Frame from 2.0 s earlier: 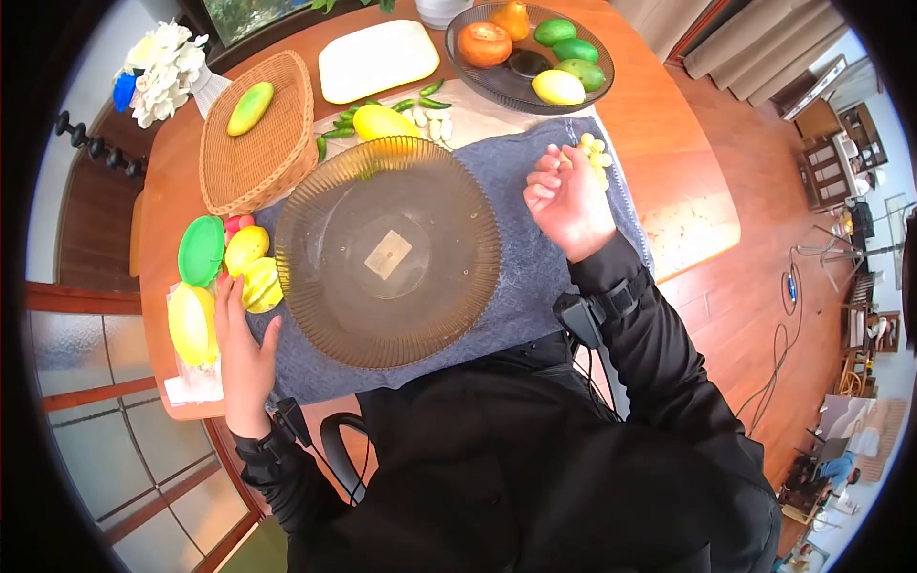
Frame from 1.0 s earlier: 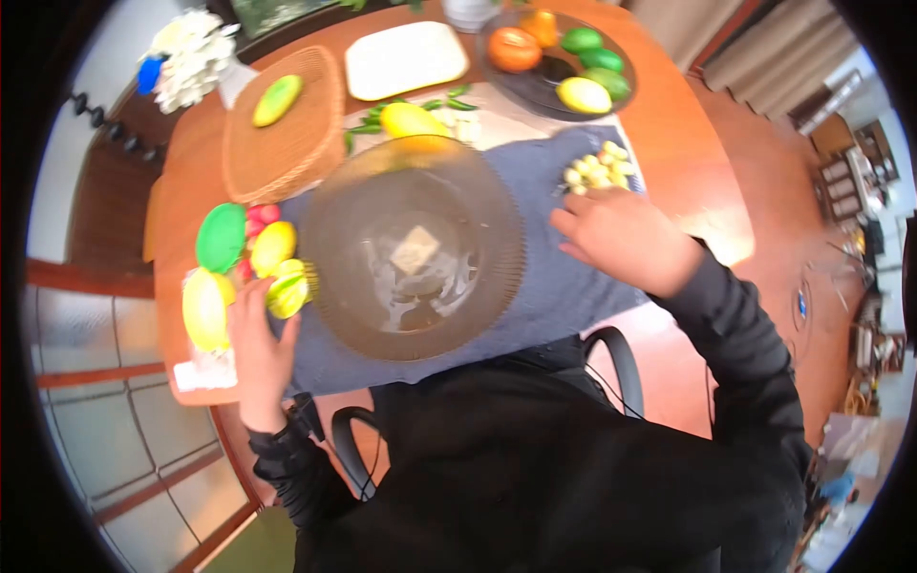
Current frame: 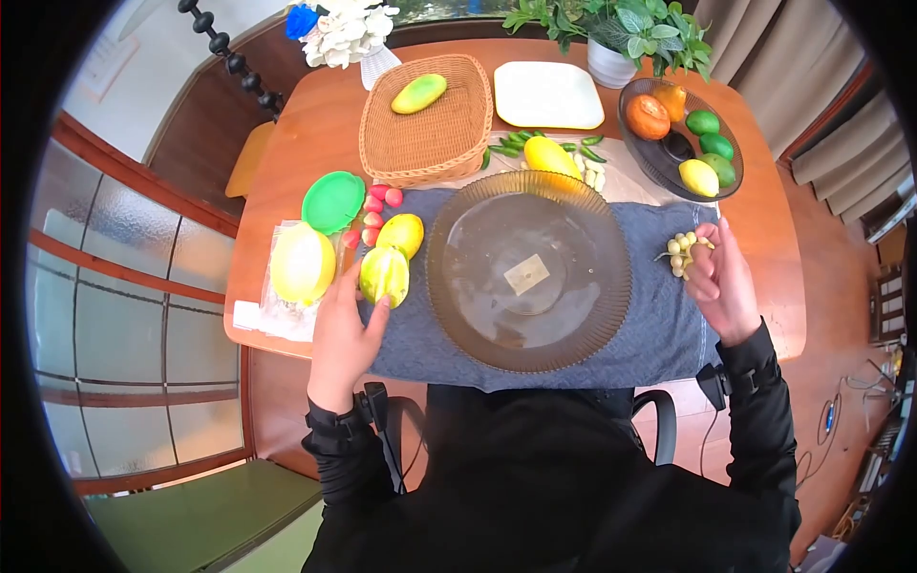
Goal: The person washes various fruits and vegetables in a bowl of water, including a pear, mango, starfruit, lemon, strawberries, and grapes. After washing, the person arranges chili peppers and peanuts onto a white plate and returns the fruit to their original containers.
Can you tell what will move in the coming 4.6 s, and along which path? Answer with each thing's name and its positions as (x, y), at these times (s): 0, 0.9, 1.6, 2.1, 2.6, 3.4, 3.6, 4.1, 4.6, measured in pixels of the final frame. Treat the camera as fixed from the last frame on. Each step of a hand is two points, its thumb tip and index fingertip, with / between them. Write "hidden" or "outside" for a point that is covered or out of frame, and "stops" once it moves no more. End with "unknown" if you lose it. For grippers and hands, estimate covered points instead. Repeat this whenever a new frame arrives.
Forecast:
yellow-green starfruit: (384, 275) (534, 312) (529, 306) (533, 300) (535, 301) (536, 298) (535, 299) stops
left hand: (383, 303)/(360, 265) (525, 323)/(521, 285) (525, 324)/(520, 290) (521, 315)/(520, 272) (526, 306)/(523, 271) (530, 308)/(519, 260) (533, 320)/(530, 276) (515, 302)/(514, 289) (534, 325)/(528, 272)
right hand: (711, 225)/(688, 242) (557, 339)/(540, 303) (552, 302)/(550, 290) (544, 313)/(543, 277) (544, 307)/(545, 273) (539, 315)/(542, 268) (544, 302)/(546, 271) (542, 322)/(540, 282) (549, 304)/(551, 282)

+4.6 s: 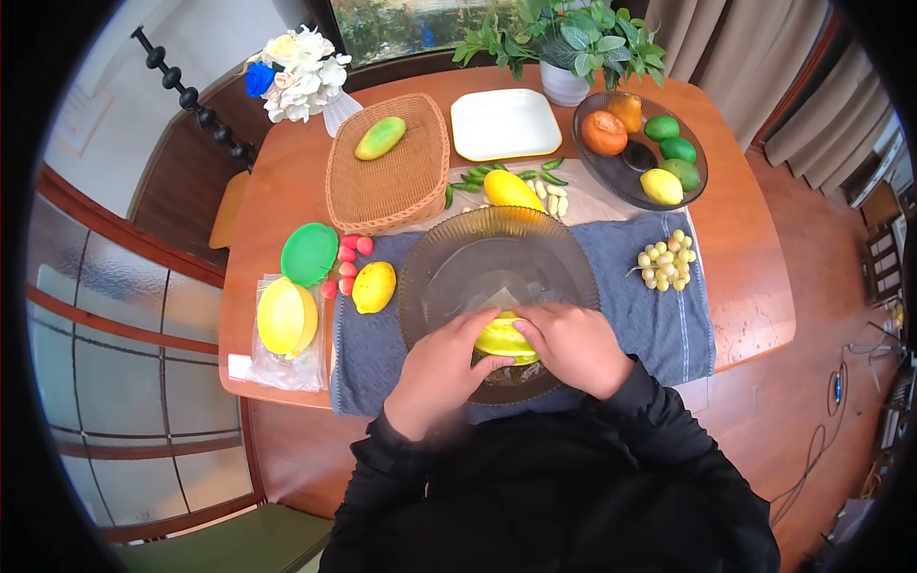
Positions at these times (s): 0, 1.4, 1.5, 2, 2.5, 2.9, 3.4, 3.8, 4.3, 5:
yellow-green starfruit: (506, 338) (508, 316) (504, 315) (508, 318) (503, 323) (506, 330) (507, 330) (504, 317) (505, 321) (503, 327)
left hand: (506, 358)/(495, 307) (499, 345)/(483, 293) (496, 345)/(479, 292) (493, 342)/(482, 294) (497, 344)/(487, 298) (488, 344)/(491, 320) (489, 343)/(492, 320) (488, 339)/(492, 312) (492, 346)/(495, 318) (503, 348)/(489, 300)
right hand: (518, 335)/(519, 313) (518, 338)/(520, 287) (520, 337)/(517, 286) (520, 333)/(521, 286) (525, 325)/(523, 313) (527, 332)/(523, 319) (526, 332)/(523, 319) (529, 323)/(526, 305) (529, 332)/(528, 314) (526, 324)/(534, 317)

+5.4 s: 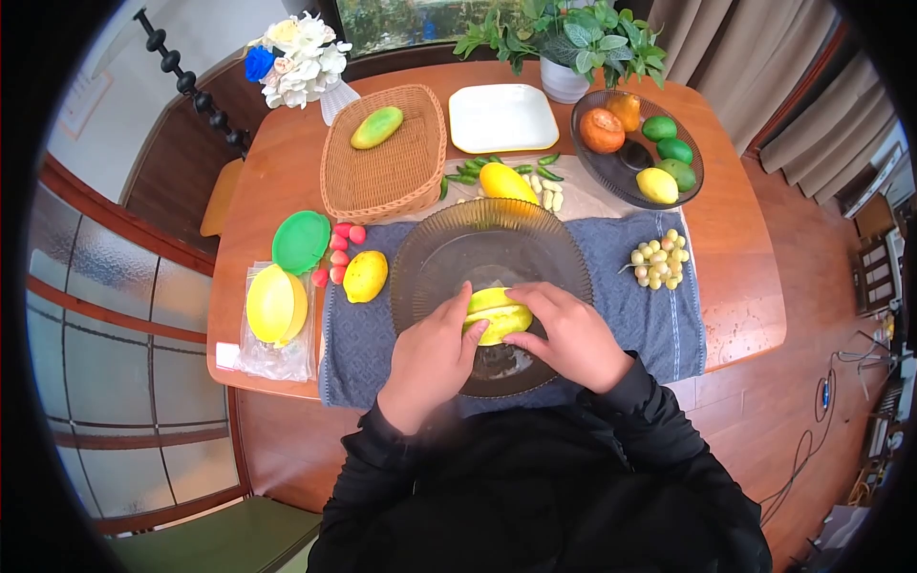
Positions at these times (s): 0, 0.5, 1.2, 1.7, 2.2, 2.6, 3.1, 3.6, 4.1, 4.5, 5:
yellow-green starfruit: (496, 315) (497, 322) (448, 256) (378, 150) (382, 157) stops
yellow lemon: (365, 276) (365, 276) (365, 276) (365, 276) (365, 276) (366, 272) (395, 272) (467, 318) (471, 312) (486, 319) (481, 327)
left hand: (481, 328)/(468, 287) (479, 334)/(479, 302) (423, 289)/(412, 232) (363, 164)/(358, 131) (347, 195)/(339, 159) (375, 299)/(357, 255) (404, 301)/(375, 244) (461, 345)/(473, 294) (474, 335)/(471, 280) (478, 329)/(491, 295) (491, 352)/(489, 296)
right hand: (511, 332)/(513, 298) (519, 326)/(515, 315) (530, 340)/(535, 279) (649, 323)/(673, 282) (676, 324)/(700, 295) stops

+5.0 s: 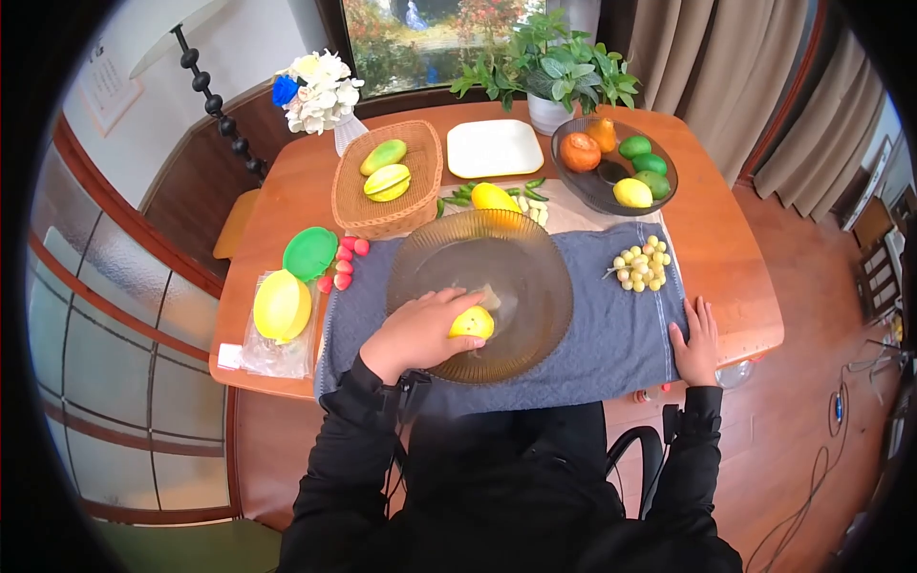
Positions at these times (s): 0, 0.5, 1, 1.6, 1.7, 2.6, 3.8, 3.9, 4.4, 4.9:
yellow lemon: (470, 325) (472, 322) (476, 299) (447, 258) (421, 223) (394, 198) stops
red strawberry: (361, 246) (361, 246) (361, 246) (361, 246) (361, 246) (361, 246) (356, 250) (354, 251) (501, 275) (462, 259)
red strawberry: (348, 242) (348, 242) (348, 242) (348, 242) hidden hidden hidden hidden (506, 312) (521, 331)
red strawberry: (344, 254) (344, 254) (344, 254) (344, 254) hidden hidden hidden hidden (487, 268) (458, 318)
red strawberry: (344, 266) (344, 266) (344, 266) (344, 266) hidden hidden hidden hidden hidden (479, 321)
left hand: (479, 348)/(478, 298) (481, 350)/(477, 297) (478, 325)/(473, 274) (451, 288)/(447, 237) (425, 251)/(418, 197) (363, 270)/(352, 241) (367, 261)/(359, 241) (367, 262)/(358, 242) (499, 294)/(491, 267) (461, 335)/(466, 299)

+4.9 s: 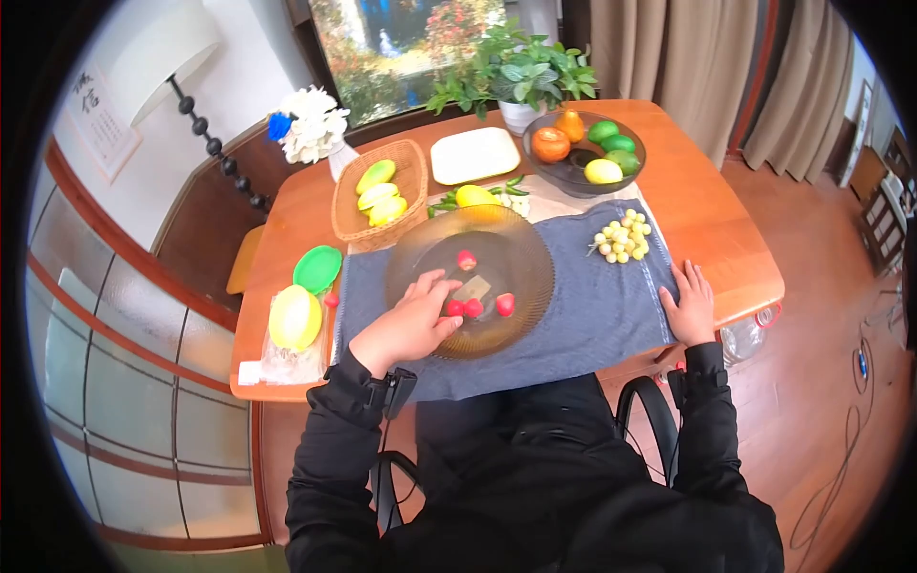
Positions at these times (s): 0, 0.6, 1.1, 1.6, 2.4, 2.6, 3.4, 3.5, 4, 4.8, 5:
red strawberry: (504, 304) (504, 304) (504, 304) (504, 304) hidden hidden (474, 332) (475, 333) hidden hidden hidden
red strawberry: (473, 308) (461, 332) (461, 332) hidden hidden hidden hidden hidden hidden hidden hidden
red strawberry: (443, 331) (443, 331) (443, 331) hidden hidden hidden (471, 342) (471, 339) hidden hidden hidden
red strawberry: (331, 299) hidden hidden (462, 302) hidden hidden hidden hidden hidden hidden hidden
left hand: (455, 319)/(456, 287) (337, 308)/(333, 296) (338, 303)/(333, 291) (459, 331)/(456, 299) (467, 342)/(462, 329) (468, 334)/(459, 326) (442, 313)/(450, 295) (443, 312)/(451, 294) (437, 313)/(443, 280) (442, 308)/(449, 286) (449, 303)/(451, 291)

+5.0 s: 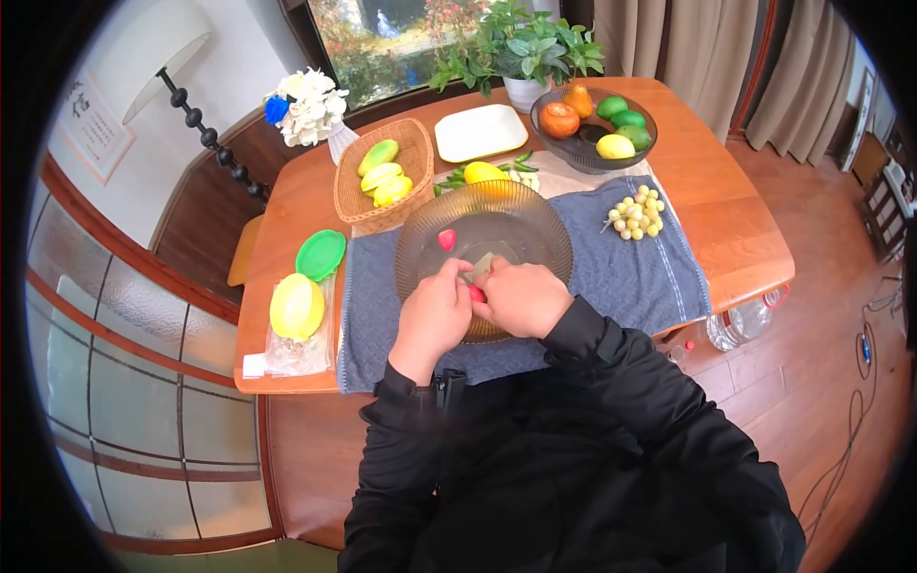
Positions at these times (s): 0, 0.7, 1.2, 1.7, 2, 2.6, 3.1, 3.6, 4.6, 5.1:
red strawberry: hidden hidden hidden hidden hidden hidden (484, 251) (472, 255) (466, 241) (466, 241)
red strawberry: (477, 295) hidden hidden hidden hidden hidden hidden hidden hidden (519, 271)
red strawberry: hidden (471, 288) (468, 288) (465, 288) (463, 289) (451, 292) (445, 281) (447, 283) (437, 275) (421, 262)
left hand: (463, 283)/(464, 270) (473, 287)/(467, 275) (468, 281)/(460, 287) (464, 273)/(460, 281) (470, 277)/(460, 284) (471, 280)/(459, 280) (469, 277)/(457, 275) (471, 283)/(460, 279) (458, 275)/(450, 266) (440, 257)/(434, 251)
right hand: (472, 306)/(488, 292) (489, 302)/(491, 282) (498, 291)/(495, 283) (484, 298)/(497, 300) (491, 286)/(491, 275) (487, 288)/(486, 287) (491, 284)/(474, 241) (481, 284)/(472, 261) (492, 284)/(499, 261) (527, 282)/(541, 210)

